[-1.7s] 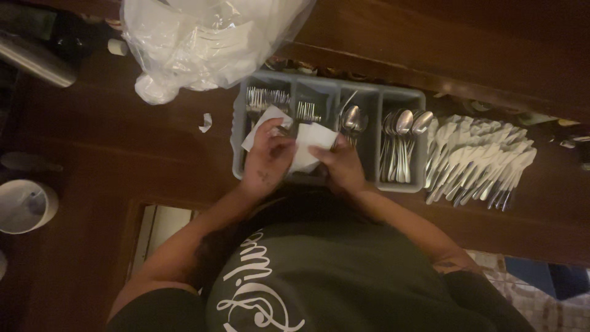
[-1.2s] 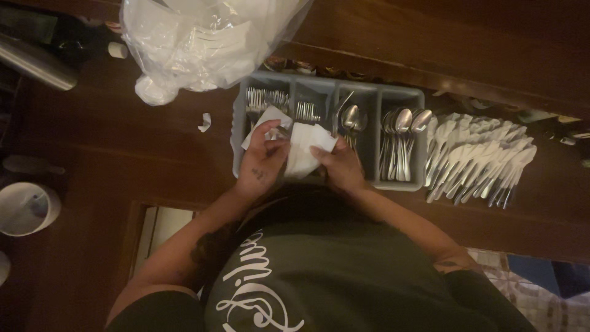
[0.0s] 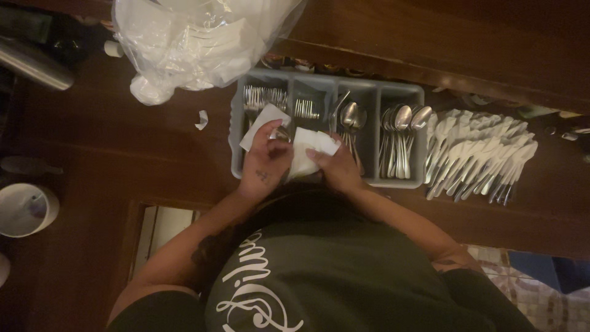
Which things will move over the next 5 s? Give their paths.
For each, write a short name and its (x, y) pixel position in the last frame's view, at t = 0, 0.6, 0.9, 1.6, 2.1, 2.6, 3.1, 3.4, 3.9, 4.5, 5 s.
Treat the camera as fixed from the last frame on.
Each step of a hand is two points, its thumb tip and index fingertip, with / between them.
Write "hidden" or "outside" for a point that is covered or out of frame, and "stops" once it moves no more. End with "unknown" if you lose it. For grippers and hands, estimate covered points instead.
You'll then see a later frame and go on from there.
white paper napkin: (310, 151) (307, 149) (300, 156) (302, 149) (281, 134) (292, 136) (290, 132) (255, 128) (266, 133) (281, 137) (293, 138)
silver fork: hidden hidden hidden hidden hidden hidden hidden (317, 114) (296, 149) (297, 166) (299, 159)
left hand: (292, 153)/(280, 124) (211, 120)/(217, 109) (261, 145)/(283, 134) (288, 148)/(299, 138) (249, 125)/(250, 105) (276, 128)/(289, 113) (270, 138)/(274, 125) (239, 118)/(243, 110) (254, 120)/(270, 114) (284, 120)/(290, 109) (290, 126)/(291, 83)
right hand: (310, 151)/(314, 136) (311, 147)/(310, 143) (305, 153)/(302, 151) (306, 149)/(305, 144) (312, 147)/(311, 139) (299, 139)/(298, 130) (314, 131)/(311, 129) (326, 135)/(316, 126) (306, 156)/(290, 153) (297, 160)/(300, 156) (319, 134)/(315, 126)

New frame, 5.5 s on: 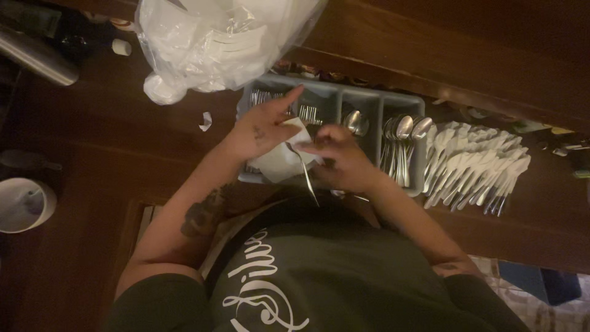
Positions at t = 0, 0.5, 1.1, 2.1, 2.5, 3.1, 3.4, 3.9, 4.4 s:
white paper napkin: (285, 153) (294, 154) (312, 158) (302, 154) (278, 123) (301, 145) (293, 134) (289, 128) (295, 126)
silver fork: (303, 167) (310, 164) (314, 184) (311, 184) (296, 147) (322, 169) (320, 160) (315, 146) (314, 146)
left hand: (298, 131)/(300, 88) (291, 131)/(308, 115) (309, 145)/(310, 144) (295, 149)/(306, 137) (268, 108)/(276, 115) (298, 129)/(305, 134) (289, 116)/(298, 124) (287, 113)/(293, 113) (294, 123)/(291, 105)
right hand: (318, 165)/(304, 147) (314, 127)/(320, 121) (315, 131)/(320, 129) (307, 149)/(309, 128) (300, 159)/(300, 169) (306, 133)/(315, 132) (306, 167)/(292, 140) (314, 157)/(314, 143) (317, 154)/(316, 167)

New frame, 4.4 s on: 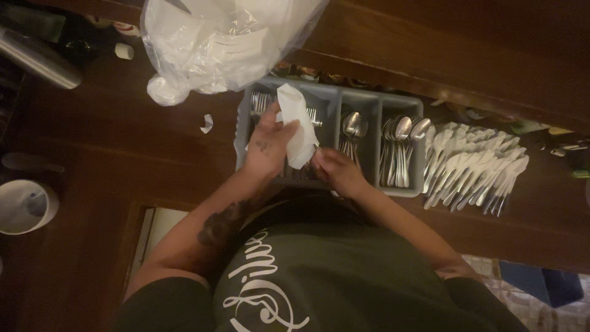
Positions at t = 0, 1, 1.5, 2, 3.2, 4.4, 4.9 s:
white paper napkin: (297, 125) (289, 121) (284, 110) (282, 108) (289, 86) (306, 103) (295, 105)
silver fork: (316, 146) (316, 152) (309, 148) (302, 143) (305, 136) (317, 154) (313, 154)
left hand: (296, 123)/(293, 105) (301, 129)/(306, 129) (295, 121)/(302, 125) (295, 129)/(299, 131) (301, 120)/(309, 118) (331, 139)/(327, 146) (321, 141)/(328, 147)
right hand: (319, 153)/(318, 166) (319, 159)/(318, 164) (311, 162)/(309, 171) (317, 157)/(318, 165) (327, 158)/(323, 154) stops

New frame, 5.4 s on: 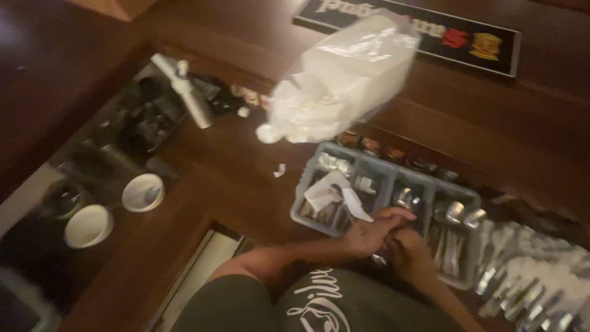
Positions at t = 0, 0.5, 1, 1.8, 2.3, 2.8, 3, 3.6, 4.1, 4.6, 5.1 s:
white paper napkin: (355, 204) (464, 209) outside outside stops
silver fork: (386, 233) (481, 242) outside outside outside hidden hidden hidden hidden hidden hidden
silver spoon: (337, 192) (337, 192) (337, 192) (337, 192) (337, 192) (337, 192) (337, 192) (346, 199) (330, 209) (349, 197) (369, 189)
small stack of white napkins: (325, 191) (325, 191) (325, 191) (325, 191) (325, 191) (319, 180) stops
left hand: (398, 219)/(410, 218) (380, 222)/(376, 207) (365, 222)/(366, 201) (363, 219)/(366, 199) (359, 215)/(361, 195) (307, 189)/(308, 172) (309, 195)/(310, 179) (309, 188)/(313, 168) (307, 185)/(310, 167) (311, 196)/(313, 175) (313, 199)/(315, 172)
right hand: (387, 239)/(389, 236) (468, 259)/(473, 257) (587, 314)/outside (563, 316)/(581, 320) (551, 314)/(567, 313) (379, 230)/(380, 218) (336, 209)/(337, 199) (346, 209)/(346, 206) (337, 214)/(337, 211) (348, 208)/(350, 206) (358, 201)/(359, 201)

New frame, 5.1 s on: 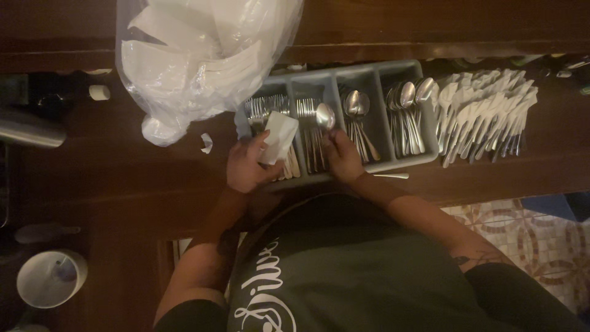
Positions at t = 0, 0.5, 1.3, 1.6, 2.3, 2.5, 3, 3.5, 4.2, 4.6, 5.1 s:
silver spoon: (325, 118) (309, 149) (295, 162) (296, 152) (292, 153) (291, 151) (292, 150) hidden hidden hidden hidden
small stack of white napkins: (277, 137) (276, 139) (274, 139) (277, 138) (278, 134) (277, 135) (281, 133) (266, 136) stops
left hand: (279, 163)/(266, 133) (264, 150)/(255, 135) (260, 147)/(249, 136) (265, 151)/(251, 133) (273, 159)/(269, 135) (277, 161)/(265, 139) (272, 153)/(268, 144) (306, 170)/(291, 150) (295, 149)/(272, 119) (302, 158)/(281, 128) (299, 156)/(280, 128)
right hand: (326, 142)/(327, 140) (314, 156)/(316, 153) (306, 167)/(307, 163) (306, 161)/(309, 157) (304, 163)/(307, 149) (307, 160)/(307, 147) (308, 154)/(309, 150) (315, 138)/(308, 134) (314, 157)/(314, 151) (308, 156)/(307, 146) (319, 147)/(323, 144)

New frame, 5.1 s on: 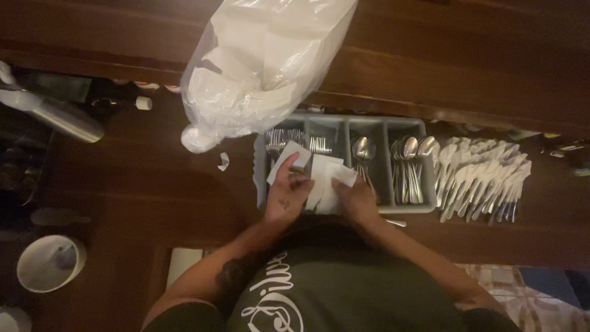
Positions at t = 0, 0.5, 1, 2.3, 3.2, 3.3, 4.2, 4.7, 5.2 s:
white paper napkin: (329, 183) (331, 187) (329, 187) (318, 174) (326, 183) (324, 179) (320, 177) (322, 178) (272, 167)
left hand: (312, 184)/(298, 157) (317, 188)/(301, 159) (313, 190)/(300, 163) (294, 180)/(300, 163) (313, 178)/(324, 168) (304, 174)/(310, 156) (307, 167)/(316, 152) (307, 167)/(319, 153) (271, 185)/(266, 165)
right hand: (331, 178)/(335, 176) (326, 187)/(332, 175) (330, 185)/(331, 174) (330, 186)/(326, 174) (330, 179)/(324, 166) (336, 174)/(329, 167) (326, 175)/(319, 165) (326, 174)/(321, 165) (365, 161)/(369, 162)

